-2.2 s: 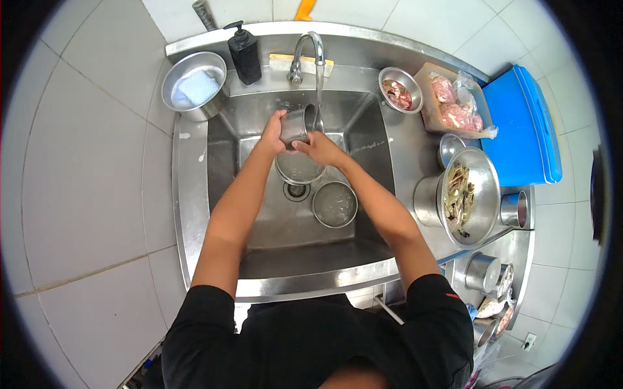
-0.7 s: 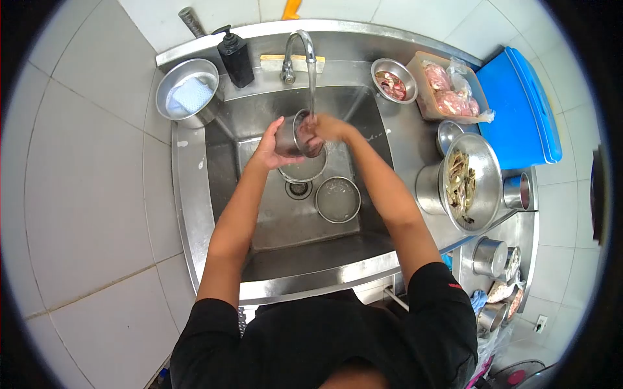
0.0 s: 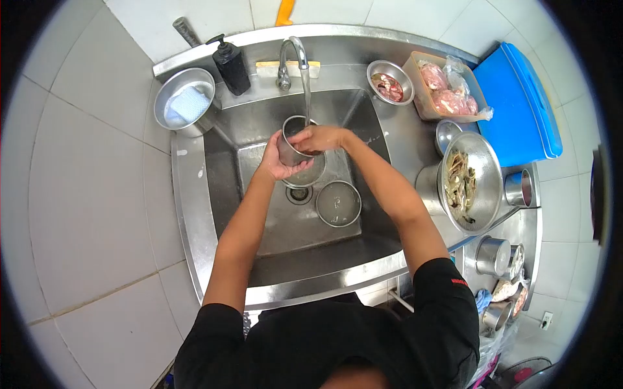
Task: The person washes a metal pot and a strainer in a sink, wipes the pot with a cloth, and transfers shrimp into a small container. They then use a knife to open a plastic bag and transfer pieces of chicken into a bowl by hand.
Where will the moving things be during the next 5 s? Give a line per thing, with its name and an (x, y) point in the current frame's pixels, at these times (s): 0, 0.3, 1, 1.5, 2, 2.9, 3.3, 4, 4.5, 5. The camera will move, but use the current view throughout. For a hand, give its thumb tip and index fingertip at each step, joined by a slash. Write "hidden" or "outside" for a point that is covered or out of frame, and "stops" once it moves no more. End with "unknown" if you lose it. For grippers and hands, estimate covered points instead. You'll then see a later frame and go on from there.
small steel container: (297, 141) (295, 131) (326, 141) (313, 157) (266, 182) (353, 232) (421, 283) (455, 296) (466, 280) (480, 293)
left hand: (279, 130)/(306, 141) (278, 119)/(301, 129) (318, 136)/(313, 118) (294, 135)/(299, 133) (251, 169)/(265, 165) (277, 231)/(276, 218) (414, 287)/(405, 270) (456, 312)/(473, 290) (476, 280)/(477, 286) (469, 282)/(460, 283)
right hand: (295, 149)/(289, 154) (298, 142)/(295, 140) (322, 137)/(323, 133) (272, 108)/(271, 91) (282, 140)/(293, 136) (357, 212)/(361, 212) (446, 278)/(440, 276) (471, 320)/(477, 314) (494, 298)/(501, 287) (492, 311)/(487, 308)

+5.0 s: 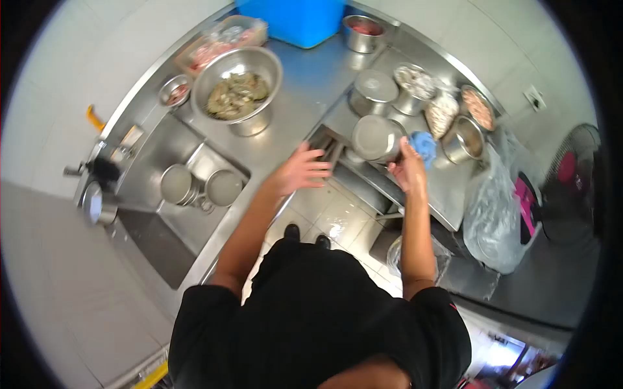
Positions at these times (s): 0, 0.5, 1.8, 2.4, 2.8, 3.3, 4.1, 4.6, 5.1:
small steel container: (378, 139) (390, 124) (388, 116) stops
handful of raw shrimp: hidden hidden hidden hidden (283, 83) (380, 77) (400, 103) (396, 105) (384, 116)
left hand: (295, 142)/(320, 151) (198, 107)/(206, 112) (262, 112)/(257, 102) (261, 111)/(260, 105) (263, 112)/(262, 108) (263, 111)/(265, 116) stops
right hand: (400, 139)/(393, 142) (380, 134)/(385, 135) (384, 122)/(390, 122) (314, 91)/(310, 81) (303, 88)/(300, 74) (394, 75)/(386, 72) (401, 89)/(406, 90) (396, 93)/(394, 92) (395, 86)/(394, 84)

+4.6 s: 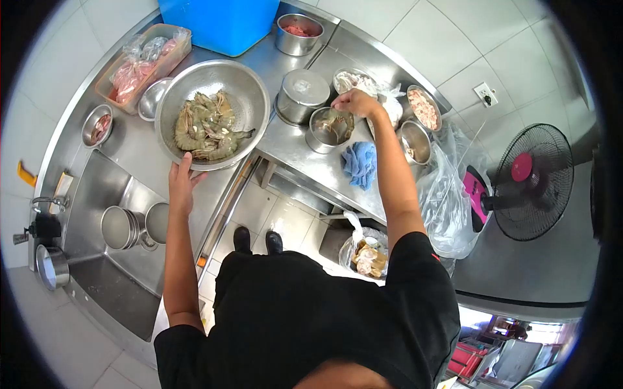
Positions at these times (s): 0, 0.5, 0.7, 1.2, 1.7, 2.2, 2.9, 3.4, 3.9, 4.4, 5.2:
handful of raw shrimp: (337, 122) (324, 135) (324, 135) (324, 135) (324, 135) hidden hidden hidden hidden hidden hidden
handful of raw shrimp: hidden hidden hidden (182, 136) (304, 88) (322, 132) (322, 132) (322, 132) hidden hidden hidden
handful of raw shrimp: hidden hidden hidden hidden hidden hidden (223, 102) (341, 97) (323, 129) stops
left hand: (187, 153)/(190, 149) (189, 151)/(191, 154) (180, 153)/(179, 155) (181, 155)/(178, 162) (181, 157)/(179, 160) (181, 156)/(179, 160) (181, 157)/(180, 161) (183, 156)/(179, 160) (181, 156)/(179, 161) stops
right hand: (336, 106)/(333, 105) (336, 102)/(334, 100) (270, 97)/(269, 95) (185, 147)/(183, 131) (321, 82)/(308, 76) (317, 103)/(311, 99) (224, 109)/(231, 97) (336, 102)/(343, 93) (285, 79)/(289, 81) (210, 109)/(217, 105) (206, 110)/(211, 103)

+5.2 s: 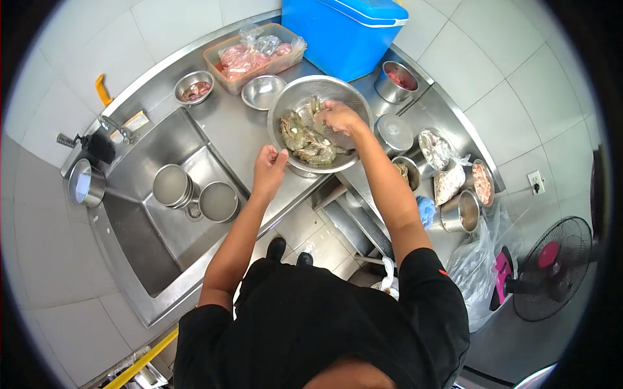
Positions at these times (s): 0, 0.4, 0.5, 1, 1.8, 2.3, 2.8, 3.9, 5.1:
handful of raw shrimp: (316, 111) (399, 123) (418, 147) (402, 175) hidden hidden hidden hidden hidden
handful of raw shrimp: hidden hidden hidden hidden (322, 139) (320, 130) (301, 138) (406, 177) hidden
handful of raw shrimp: hidden hidden hidden hidden hidden hidden hidden (303, 141) (354, 121)
right hand: (315, 120)/(318, 116) (407, 125)/(403, 117) (421, 144)/(418, 136) (413, 166)/(413, 167) (325, 144)/(332, 136) (313, 120)/(316, 114) (297, 136)/(300, 129) (422, 172)/(423, 168) (353, 134)/(359, 122)

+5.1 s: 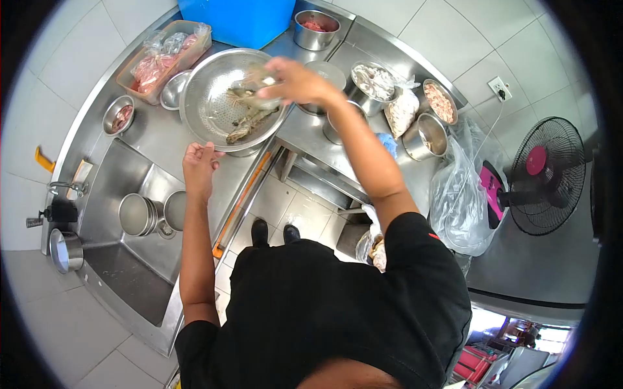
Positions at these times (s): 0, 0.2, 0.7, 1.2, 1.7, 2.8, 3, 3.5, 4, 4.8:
handful of raw shrimp: (258, 83) (337, 96) (342, 121) hidden hidden hidden hidden hidden hidden hidden
handful of raw shrimp: (243, 97) (243, 97) (243, 97) (239, 98) (360, 93) (349, 117) hidden hidden hidden hidden
handful of raw shrimp: (249, 124) (249, 124) (249, 124) (249, 124) (249, 124) (240, 132) (240, 124) (351, 80) (353, 114) (354, 113)
left hand: (210, 143)/(207, 148) (210, 142)/(207, 148) (210, 142)/(206, 149) (208, 145)/(205, 150) (210, 142)/(206, 148) (207, 143)/(204, 144) (207, 141)/(204, 144) (252, 181)/(247, 176) (350, 138)/(343, 99) (341, 126)/(336, 101)
right hand: (262, 97)/(269, 82) (339, 97)/(338, 86) (290, 90)/(291, 81) (247, 108)/(251, 97) (359, 95)/(364, 86) (258, 128)/(250, 119) (251, 125)/(241, 115) (351, 87)/(348, 77) (357, 121)/(359, 111) (348, 126)/(356, 106)

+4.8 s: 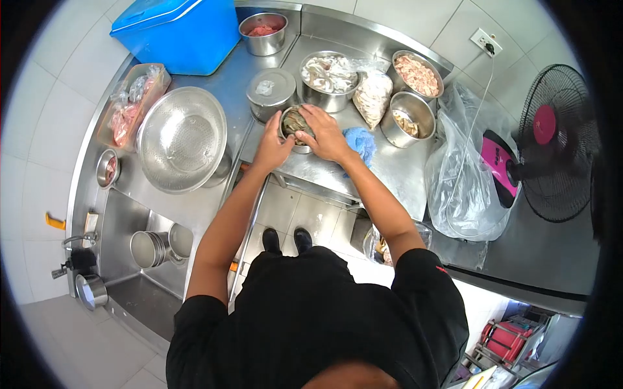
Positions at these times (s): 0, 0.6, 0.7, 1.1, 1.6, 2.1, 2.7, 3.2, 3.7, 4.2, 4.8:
larger steel pot: (272, 93) (272, 93) (272, 93) (272, 93) (271, 99) (277, 93) (276, 100) (253, 185) (292, 182) (377, 177) (380, 171)
blue cloth: (359, 145) (359, 145) (359, 145) (359, 145) (359, 145) (359, 145) (359, 145) (359, 145) (383, 183) (421, 275) (422, 232)
left hand: (294, 137)/(282, 111) (297, 145)/(288, 121) (293, 147)/(282, 123) (245, 200)/(240, 186) (203, 164)/(195, 161) (245, 107)/(256, 112) (216, 115)/(242, 99) (220, 193)/(244, 189) (268, 195)/(269, 168) (392, 189)/(387, 157) (403, 178)/(399, 148)
right hand: (299, 135)/(303, 110) (307, 144)/(310, 119) (309, 142)/(311, 118) (349, 122)/(350, 111) (251, 110)/(255, 73) (259, 63)/(276, 70) (267, 109)/(301, 67) (272, 225)/(282, 201) (398, 183)/(397, 177) (421, 270)/(429, 264) (427, 222)/(431, 216)

